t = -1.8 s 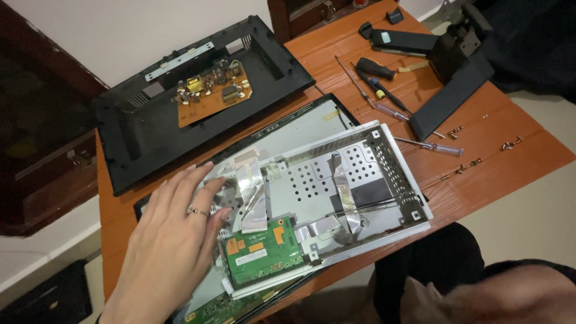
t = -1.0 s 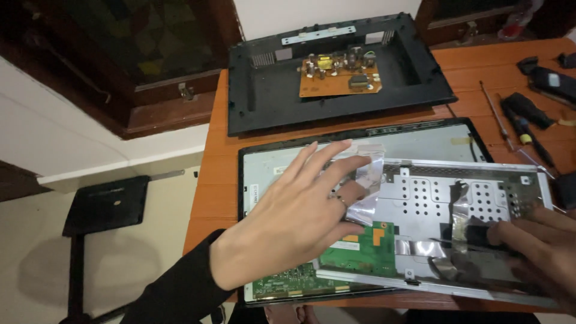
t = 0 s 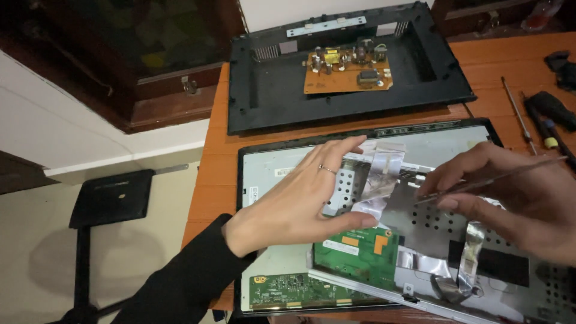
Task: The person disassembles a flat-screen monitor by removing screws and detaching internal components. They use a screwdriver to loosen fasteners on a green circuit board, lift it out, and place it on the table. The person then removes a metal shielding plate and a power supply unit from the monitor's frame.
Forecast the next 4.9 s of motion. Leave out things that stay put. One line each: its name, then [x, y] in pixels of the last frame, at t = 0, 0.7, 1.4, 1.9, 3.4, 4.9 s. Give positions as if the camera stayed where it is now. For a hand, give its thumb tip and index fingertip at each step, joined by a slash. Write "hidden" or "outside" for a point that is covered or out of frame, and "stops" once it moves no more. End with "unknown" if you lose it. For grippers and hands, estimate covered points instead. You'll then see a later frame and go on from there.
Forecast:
metal tweezers: [491, 180] [449, 195] [454, 246] [461, 167] [459, 173] [448, 173]
left hand: [374, 223]/[365, 137] [377, 207]/[344, 122] [374, 204]/[340, 123] [371, 208]/[341, 128] [367, 210]/[349, 152] [363, 213]/[346, 160]
right hand: [445, 202]/[435, 190] [439, 209]/[419, 199] [444, 246]/[446, 258] [438, 189]/[436, 175] [452, 183]/[440, 174] [445, 176]/[428, 171]

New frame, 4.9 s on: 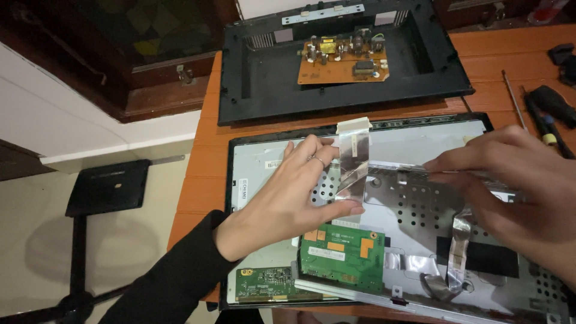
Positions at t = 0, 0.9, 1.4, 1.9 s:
metal tweezers: [450, 171] hidden hidden outside
left hand: [361, 210]/[345, 155] [367, 209]/[352, 160] [367, 218]/[332, 110] outside/[437, 261]
right hand: [447, 174]/[429, 168] [473, 176]/[442, 175] unknown

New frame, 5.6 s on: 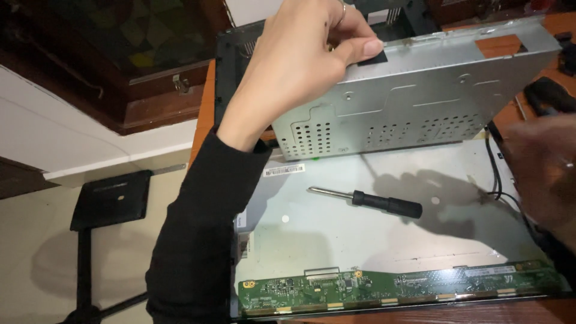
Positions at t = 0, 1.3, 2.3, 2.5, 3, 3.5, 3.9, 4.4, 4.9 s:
metal tweezers: hidden [523, 138] [575, 82] outside [540, 80] [533, 84] [539, 90] [526, 87] [522, 87]
left hand: [376, 45]/[369, 55] [376, 45]/[372, 58] [380, 51]/[373, 63] [381, 53]/[377, 64] [383, 58]/[380, 66] [383, 59]/[380, 67] [383, 59]/[379, 69] [382, 56]/[378, 70] [383, 59]/[380, 66]
right hand: [520, 147]/[517, 134] [509, 143]/[513, 124] outside [567, 99]/[573, 76] [558, 103]/[552, 90] [562, 102]/[544, 98] [538, 100]/[546, 103] [535, 98]/[535, 103] [533, 104]/[529, 103]

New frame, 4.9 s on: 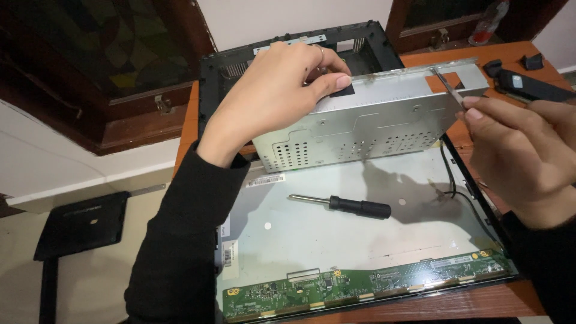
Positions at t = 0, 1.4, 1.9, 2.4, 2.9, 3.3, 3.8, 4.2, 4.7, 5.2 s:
metal tweezers: [462, 103] [467, 100] [458, 100] [457, 101] [473, 99] [450, 113] [410, 114] [423, 95] [418, 111] [450, 100]
left hand: [347, 79]/[347, 86] [347, 79]/[347, 87] [343, 78]/[345, 89] [347, 79]/[348, 87] [349, 79]/[348, 90] [349, 80]/[350, 87] [347, 82]/[348, 92] [345, 81]/[345, 93] [345, 82]/[342, 95] [343, 85]/[335, 104]
right hand: [471, 116]/[468, 116] [467, 107]/[474, 113] [464, 116]/[467, 107] [471, 109]/[452, 110] [476, 117]/[470, 111] [449, 131]/[453, 121] [409, 121]/[412, 116] [428, 88]/[424, 88] [415, 102]/[416, 109] [449, 83]/[443, 91]

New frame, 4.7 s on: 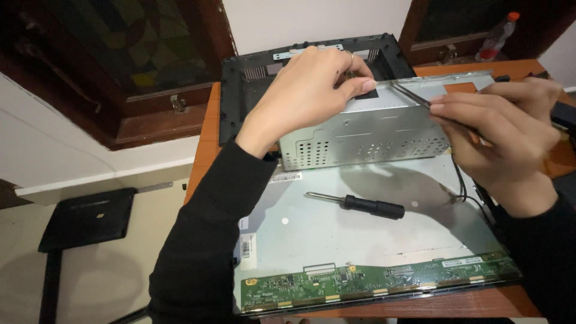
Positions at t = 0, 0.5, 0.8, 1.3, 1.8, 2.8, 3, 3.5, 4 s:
metal tweezers: [438, 111] [468, 102] [444, 113] [454, 107] [449, 115] [513, 105] [521, 103] hidden hidden
right hand: [436, 103]/[437, 109] [468, 86]/[463, 93] [435, 107]/[441, 106] [470, 94]/[453, 107] [452, 105]/[446, 109] [539, 71]/[543, 77] [503, 103]/[512, 102] [484, 120]/[495, 118] [488, 113]/[495, 112]

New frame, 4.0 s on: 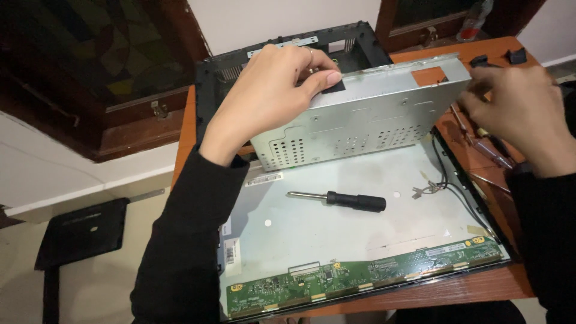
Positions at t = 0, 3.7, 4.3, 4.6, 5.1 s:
perforated metal shielding tray with green circuit board: [354, 116] [369, 127] [365, 150] [365, 157] [360, 159]
metal tweezers: hidden hidden [512, 64] [438, 97] [391, 122]
left hand: [336, 74]/[336, 86] [372, 141]/[359, 133] [368, 192]/[362, 187] [375, 208]/[366, 184] [305, 146]/[290, 171]
right hand: [465, 92]/[471, 90] [547, 124]/[557, 128] [543, 52]/[508, 56] [441, 92]/[444, 87] [403, 114]/[392, 116]

